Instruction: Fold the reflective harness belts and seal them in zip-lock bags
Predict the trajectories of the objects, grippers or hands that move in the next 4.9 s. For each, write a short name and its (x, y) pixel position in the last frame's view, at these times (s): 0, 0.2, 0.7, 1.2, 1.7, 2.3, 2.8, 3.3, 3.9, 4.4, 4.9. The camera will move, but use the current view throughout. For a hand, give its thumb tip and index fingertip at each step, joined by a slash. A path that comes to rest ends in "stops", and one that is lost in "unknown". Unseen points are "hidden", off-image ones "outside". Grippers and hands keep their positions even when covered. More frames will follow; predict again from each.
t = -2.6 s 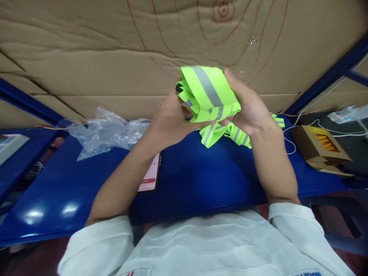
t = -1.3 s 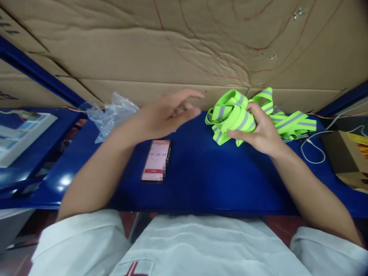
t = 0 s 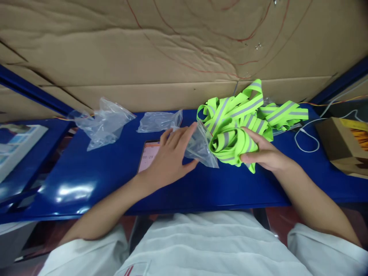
neon reflective harness belt: (233, 146) (223, 150) (224, 171) (220, 167) (217, 164) (218, 170) (217, 177) (212, 167) (209, 172) (208, 184) (204, 172)
clear zip-lock bag: (201, 146) (194, 152) (190, 157) (185, 155) (184, 157) (186, 160) (189, 163) (185, 159) (187, 161) (198, 180) (199, 175)
left hand: (198, 160)/(198, 124) (209, 174)/(204, 136) (209, 182)/(209, 150) (207, 176)/(209, 151) (211, 176)/(210, 147) (210, 178)/(215, 149) (213, 183)/(217, 150) (210, 173)/(207, 152) (209, 185)/(208, 157) (209, 199)/(211, 166) (211, 190)/(213, 162)
right hand: (236, 157)/(230, 129) (225, 165)/(220, 143) (224, 188)/(221, 170) (220, 179)/(217, 156) (213, 170)/(211, 152) (209, 173)/(212, 152) (213, 166)/(214, 157) (210, 165)/(212, 162) (215, 198)/(201, 167) (218, 189)/(202, 169) (216, 177)/(207, 162)

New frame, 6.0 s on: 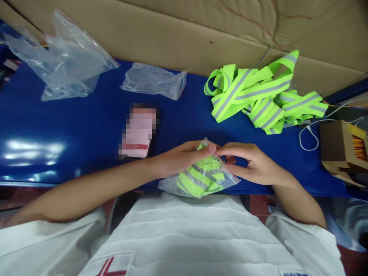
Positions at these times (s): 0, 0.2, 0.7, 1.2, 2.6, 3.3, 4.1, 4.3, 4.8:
neon reflective harness belt: (200, 175) (199, 174) (186, 182) (206, 170) (206, 165) (207, 170) (207, 173) (208, 174) (209, 177)
clear zip-lock bag: (198, 173) (196, 172) (192, 175) (208, 162) (207, 160) (208, 165) (209, 169) (209, 170) (209, 174)
left hand: (221, 147)/(223, 154) (216, 141)/(224, 151) (213, 138)/(221, 149) (211, 139)/(218, 136) (209, 133)/(209, 136) (210, 141)/(210, 141) (212, 146)/(210, 145) (214, 147)/(212, 146) (214, 150)/(214, 149)
right hand: (223, 167)/(212, 156) (224, 176)/(215, 162) (217, 196)/(198, 174) (230, 147)/(228, 135) (233, 142)/(236, 143) (228, 145)/(229, 143) (224, 153)/(225, 151) (224, 153)/(225, 152) (223, 154)/(224, 154)

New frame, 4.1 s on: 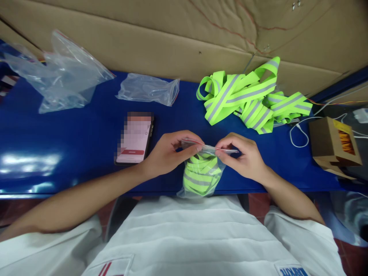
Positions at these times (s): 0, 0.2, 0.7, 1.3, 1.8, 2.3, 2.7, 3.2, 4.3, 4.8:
neon reflective harness belt: (202, 174) (202, 175) (204, 177) (204, 181) (206, 178) (207, 181) (203, 170) (203, 168) (210, 174) (220, 150)
clear zip-lock bag: (203, 170) (204, 171) (204, 174) (204, 177) (207, 174) (207, 178) (203, 167) (203, 165) (211, 171) (221, 142)
left hand: (204, 147)/(203, 147) (206, 148)/(205, 148) (207, 151)/(207, 151) (209, 153)/(209, 154) (205, 149)/(203, 151) (207, 157)/(205, 156) (201, 145)/(201, 143) (196, 136)/(196, 135) (201, 146)/(199, 145) (206, 160)/(207, 140)
right hand: (217, 153)/(218, 151) (217, 153)/(218, 153) (216, 154)/(217, 154) (212, 157)/(212, 155) (215, 155)/(214, 150) (210, 162)/(209, 161) (220, 150)/(217, 146) (222, 145)/(219, 143) (231, 151)/(228, 147) (243, 141)/(230, 118)

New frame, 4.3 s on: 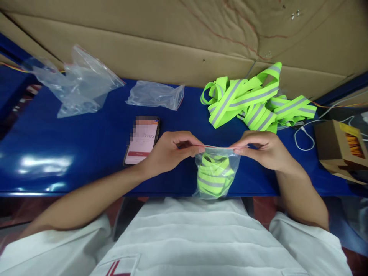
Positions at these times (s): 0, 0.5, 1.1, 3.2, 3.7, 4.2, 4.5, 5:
neon reflective harness belt: (214, 175) (220, 151) (89, 78) (114, 90) stops
clear zip-lock bag: (216, 172) (220, 144) (96, 76) (120, 89) stops
neon reflective harness belt: (240, 94) (240, 94) (240, 94) (210, 98) (217, 124) (250, 121) (255, 112) (255, 112)
neon reflective harness belt: (260, 118) (260, 118) (260, 118) (259, 133) (283, 144) (295, 143) (232, 161) (212, 149)
left hand: (206, 148)/(203, 147) (210, 162)/(211, 142) (96, 92)/(78, 68) (217, 37)/(220, 39) (198, 146)/(207, 120) (232, 113)/(245, 107) (219, 146)/(219, 123) (175, 122)/(186, 129)
right hand: (234, 153)/(231, 149) (246, 143)/(233, 121) (216, 155)/(211, 140) (241, 147)/(250, 122) (310, 133)/(289, 128) (327, 114)/(321, 113) (237, 118)/(212, 130) (231, 142)/(224, 134)

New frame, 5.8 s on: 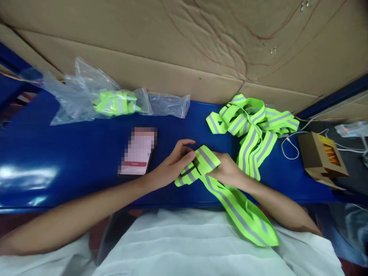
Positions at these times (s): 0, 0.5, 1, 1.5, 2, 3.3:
neon reflective harness belt: (216, 180) (207, 178) (211, 168) (226, 166) (225, 159) (221, 172)
left hand: (196, 153)/(196, 146) (195, 151)/(192, 137) (179, 134)/(188, 133) (195, 164)/(189, 147) (186, 148)/(183, 134) (199, 181)/(198, 172)
right hand: (199, 171)/(200, 164) (197, 179)/(205, 178) (213, 170)/(208, 166) (247, 162)/(231, 151) (248, 134)/(254, 125) (199, 185)/(204, 160)

